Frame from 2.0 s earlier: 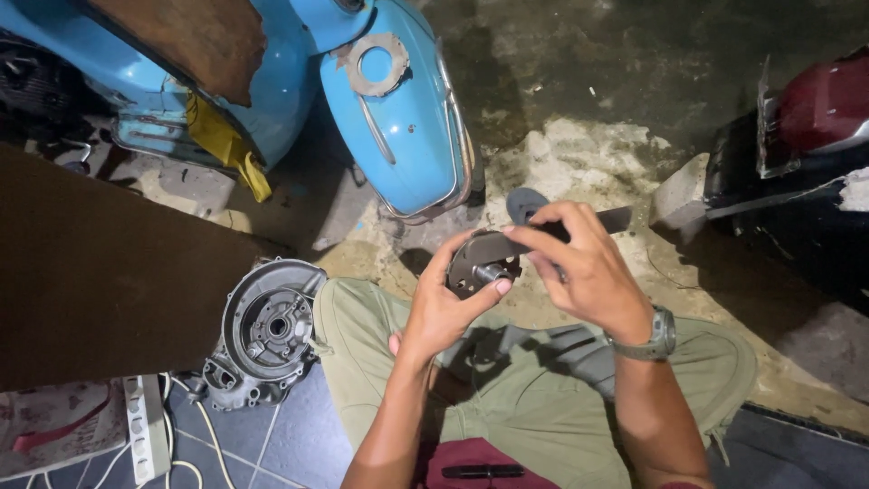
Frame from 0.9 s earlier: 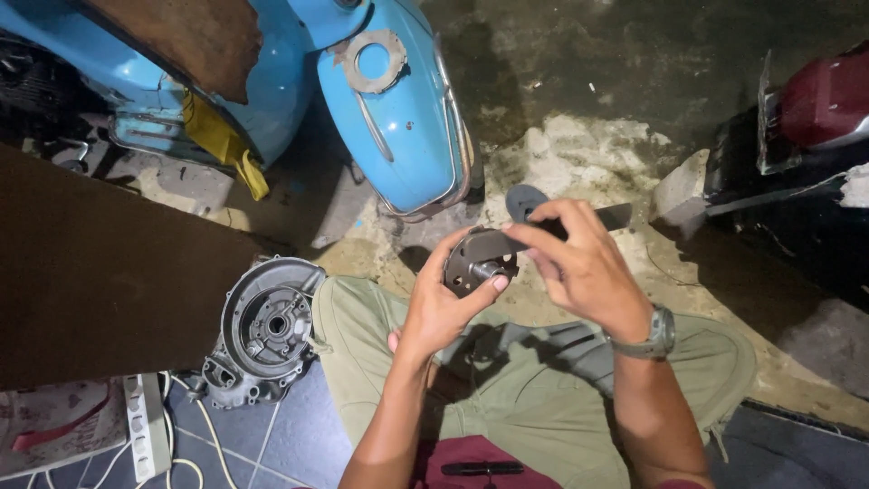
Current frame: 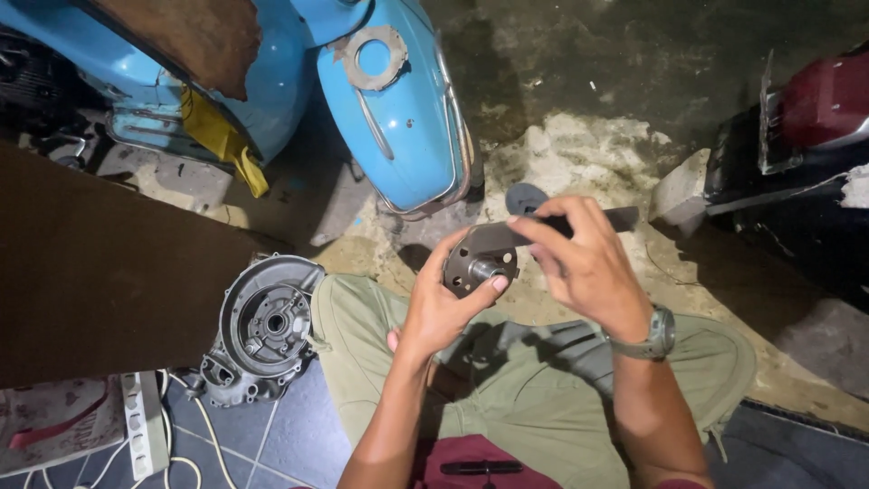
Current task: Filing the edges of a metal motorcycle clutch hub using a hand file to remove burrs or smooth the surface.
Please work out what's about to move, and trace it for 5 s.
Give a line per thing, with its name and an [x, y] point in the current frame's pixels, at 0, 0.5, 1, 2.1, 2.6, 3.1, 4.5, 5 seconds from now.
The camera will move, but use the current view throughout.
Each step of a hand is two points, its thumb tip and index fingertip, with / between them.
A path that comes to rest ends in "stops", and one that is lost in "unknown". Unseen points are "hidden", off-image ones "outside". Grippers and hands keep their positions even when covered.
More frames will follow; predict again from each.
round metal clutch hub with shaft: [479, 265] [479, 265] [477, 263] [476, 267] [476, 266] [476, 264] [472, 259] [463, 255]
left hand: [502, 281]/[475, 231] [503, 281]/[477, 234] [500, 280]/[473, 232] [499, 284]/[472, 233] [502, 284]/[476, 232] [505, 285]/[476, 232] [503, 275]/[469, 222] [492, 268]/[453, 221]
right hand: [534, 238]/[512, 221] [521, 247]/[496, 233] [540, 237]/[521, 216] [537, 239]/[516, 225] [526, 250]/[500, 236] [529, 245]/[501, 234] [517, 248]/[500, 228] [526, 240]/[512, 217]

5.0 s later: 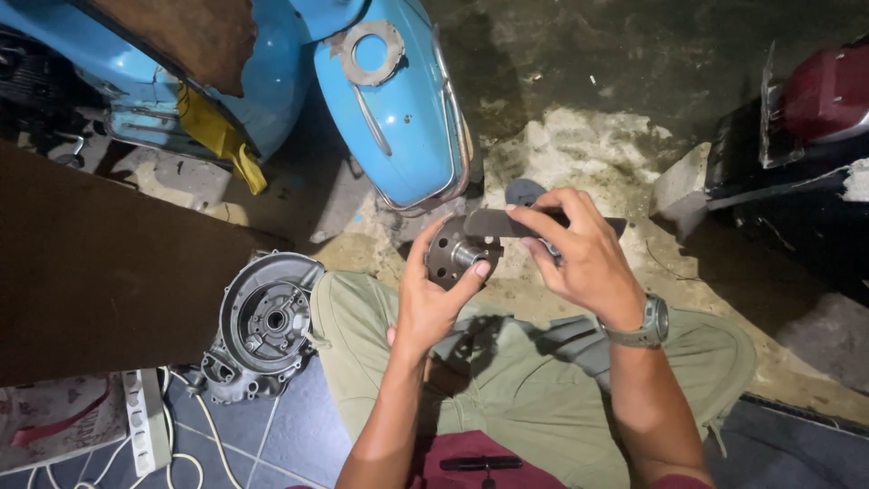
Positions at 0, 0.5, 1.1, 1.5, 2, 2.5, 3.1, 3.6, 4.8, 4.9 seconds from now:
round metal clutch hub with shaft: [462, 253] [461, 252] [445, 239] [451, 238] [448, 238] [453, 233] [466, 229] [460, 231] stops
flat dark hand file: [545, 225] [522, 237] [519, 239] [551, 218] [507, 244] [520, 229] [536, 237] [535, 237] [515, 245] [511, 246]
left hand: [490, 267]/[451, 219] [491, 267]/[450, 218] [472, 251]/[427, 206] [474, 252]/[428, 205] [470, 254]/[419, 209] [475, 249]/[423, 207] [485, 246]/[435, 203] [482, 250]/[427, 205] [478, 248]/[438, 210] [476, 247]/[441, 213]
right hand: [525, 238]/[510, 215] [509, 245]/[500, 217] [509, 251]/[502, 224] [534, 220]/[543, 181] [496, 251]/[492, 216] [512, 240]/[512, 201] [523, 247]/[522, 210] [526, 243]/[525, 208] [503, 256]/[505, 218] [498, 259]/[501, 221]

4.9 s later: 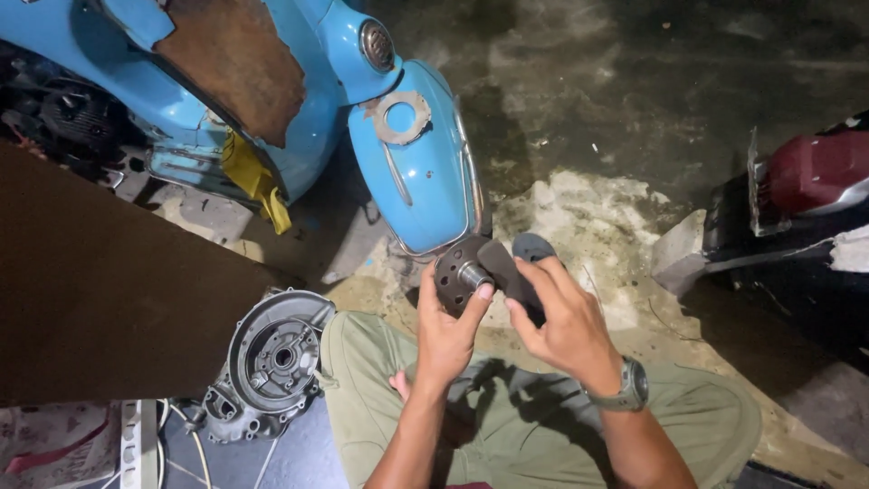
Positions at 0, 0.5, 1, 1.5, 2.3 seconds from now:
round metal clutch hub with shaft: [468, 274] [467, 272] [466, 274] [476, 282] [479, 289]
left hand: [488, 287]/[456, 254] [493, 288]/[459, 257] [494, 288]/[456, 255] [500, 299]/[464, 268] [509, 309]/[478, 279]

